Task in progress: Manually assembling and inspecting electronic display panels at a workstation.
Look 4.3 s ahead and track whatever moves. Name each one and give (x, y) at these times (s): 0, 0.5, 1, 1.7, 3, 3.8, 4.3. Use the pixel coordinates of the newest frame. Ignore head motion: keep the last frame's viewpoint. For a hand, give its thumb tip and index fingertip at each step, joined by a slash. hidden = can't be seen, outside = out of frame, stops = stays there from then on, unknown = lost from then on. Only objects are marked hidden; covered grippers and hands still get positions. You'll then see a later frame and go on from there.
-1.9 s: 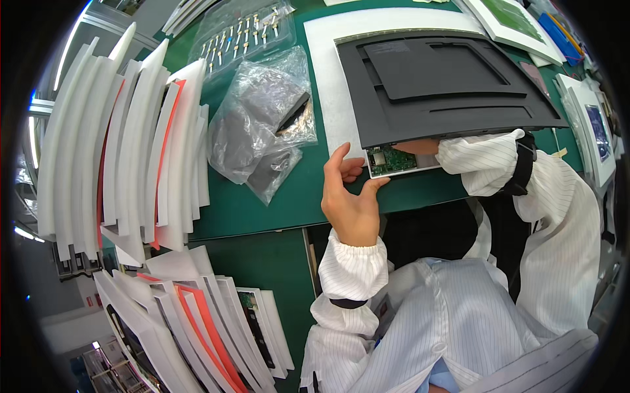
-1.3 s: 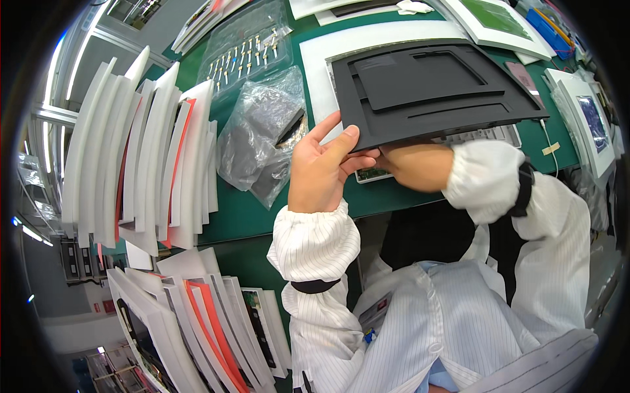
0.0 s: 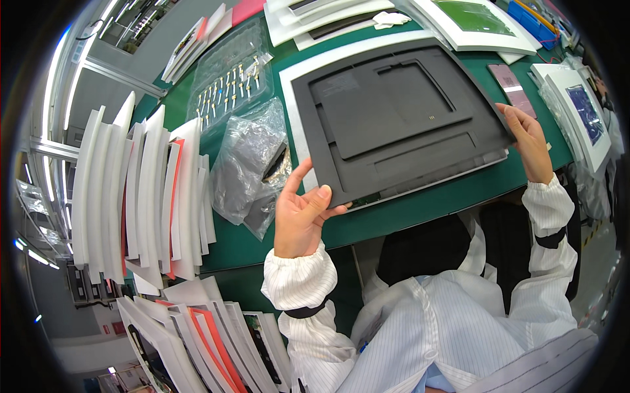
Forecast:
left hand: (325, 187)/(312, 160) (340, 191)/(321, 170) (347, 193)/(323, 168) (350, 179)/(321, 159) (219, 210)/(216, 204) (215, 208)/(220, 211) (223, 214)/(223, 213)
right hand: (506, 109)/(497, 107) (492, 127)/(492, 116) (492, 130)/(489, 109) (484, 121)/(480, 94) (519, 139)/(515, 106) (510, 150)/(509, 123) (503, 153)/(496, 132)

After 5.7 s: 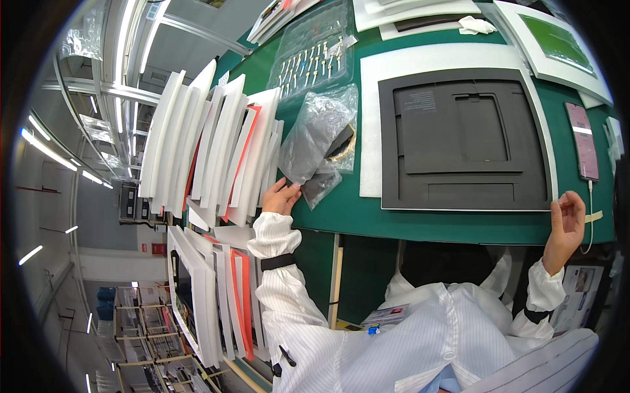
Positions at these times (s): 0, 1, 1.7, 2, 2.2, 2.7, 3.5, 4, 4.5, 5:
small black cover plate: (319, 185) (308, 213) (340, 165) (343, 155) (335, 158) (281, 159) (320, 141) (332, 149) (422, 114) (517, 82)
small clear plastic bag: (319, 188) (307, 213) (342, 165) (345, 154) (338, 155) (291, 151) (308, 129) (281, 139) (297, 128) (312, 138)
left hand: (290, 180)/(282, 177) (290, 226)/(297, 229) (318, 190)/(311, 198) (310, 174)/(305, 177) (322, 161)/(310, 158) (254, 145)/(252, 142) (239, 98)/(248, 101) (211, 111)/(219, 110) (254, 158)/(248, 148) (322, 144)/(311, 122)
right hand: (558, 204)/(565, 192) (555, 211)/(565, 200) (356, 173)/(365, 159) (358, 159)/(362, 148) (356, 161)/(358, 151) (343, 153)/(361, 131) (339, 120)/(328, 123) (345, 126)/(340, 128) (430, 106)/(426, 98) (534, 101)/(522, 53)

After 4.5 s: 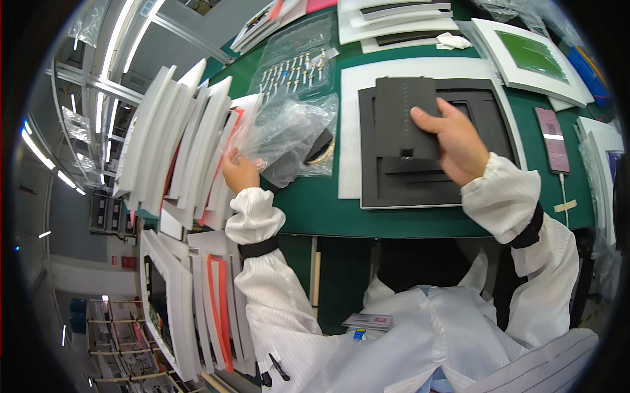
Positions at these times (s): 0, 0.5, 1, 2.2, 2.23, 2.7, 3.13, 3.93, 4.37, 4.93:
white-framed display panel: (413, 207) (413, 207) (413, 207) (413, 207) (413, 207) (413, 207) (413, 207) (413, 207) (413, 207) (471, 205)
small black cover plate: (406, 118) (491, 92) (469, 99) (462, 132) (463, 132) (463, 132) (458, 137) (452, 139) (452, 141) (461, 125)
small clear plastic bag: (281, 133) (297, 140) stops
left hand: (237, 160)/(231, 149) (310, 143)/(302, 120) (416, 195)/(414, 180) (427, 208)/(415, 182) (427, 208)/(415, 181) (427, 114)/(414, 87) (437, 116)/(415, 85) (434, 117)/(415, 86) (434, 125)/(415, 79) (401, 219)/(407, 198)
right hand: (414, 109)/(409, 104) (507, 106)/(498, 65) (465, 78)/(462, 69) (452, 111)/(443, 99) (452, 111)/(444, 100) (451, 112)/(441, 100) (462, 105)/(461, 81) (459, 109)/(460, 83) (462, 116)/(459, 84) (510, 175)/(520, 149)

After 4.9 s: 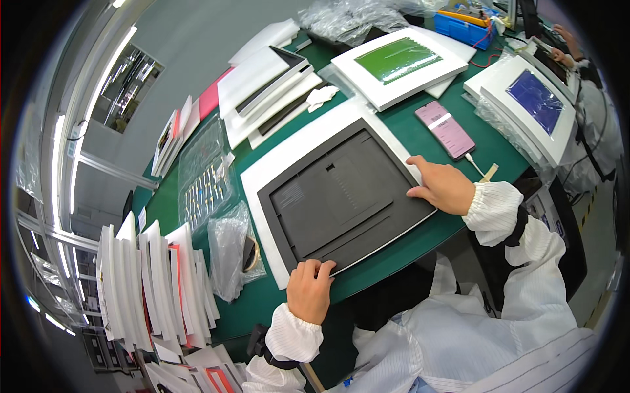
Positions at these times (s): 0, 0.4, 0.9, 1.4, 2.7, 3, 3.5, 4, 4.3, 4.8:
white-framed display panel: (384, 246) (380, 235) (285, 141) (274, 125) (313, 165) stops
left hand: (336, 284)/(331, 266) (301, 272)/(302, 256) (203, 197)/(182, 187) (235, 183)/(235, 180) (261, 214)/(255, 213) (290, 227)/(279, 221) (279, 230)/(264, 221) (366, 235)/(383, 215) (394, 256)/(411, 246) (396, 262)/(407, 254)
right hand: (414, 192)/(413, 162) (432, 167)/(406, 146) (363, 102)/(357, 91) (349, 92)/(347, 89) (395, 175)/(392, 144) (396, 178)/(396, 153) (399, 191)/(400, 167) (434, 198)/(438, 187) (436, 198)/(442, 186) (421, 201)/(430, 190)

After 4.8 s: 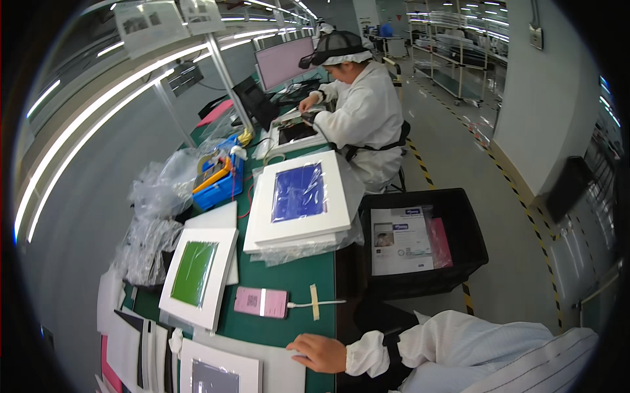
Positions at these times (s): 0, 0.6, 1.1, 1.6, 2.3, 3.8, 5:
right hand: (296, 359)/(292, 348) (293, 349)/(285, 344) (290, 339)/(288, 334) (290, 334)/(287, 328) (291, 330)/(289, 327) stops

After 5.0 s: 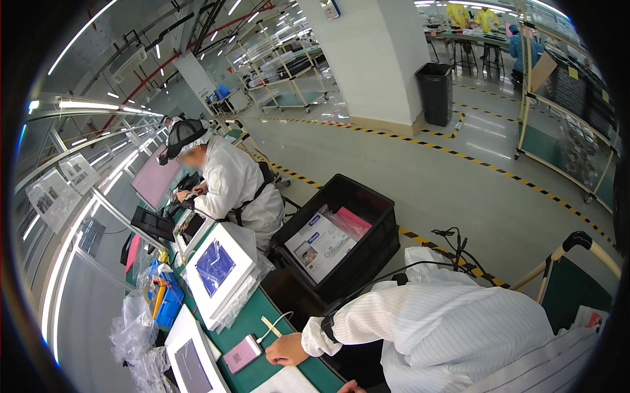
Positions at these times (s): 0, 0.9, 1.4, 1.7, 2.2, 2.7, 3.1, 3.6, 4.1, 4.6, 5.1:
right hand: (281, 363)/(279, 362) (279, 351)/(276, 349) (281, 351)/(279, 351) (281, 352)/(279, 352) (286, 356)/(282, 357) (267, 342)/(267, 343) outside (284, 390)/(261, 392) outside outside (222, 388)/(230, 385)

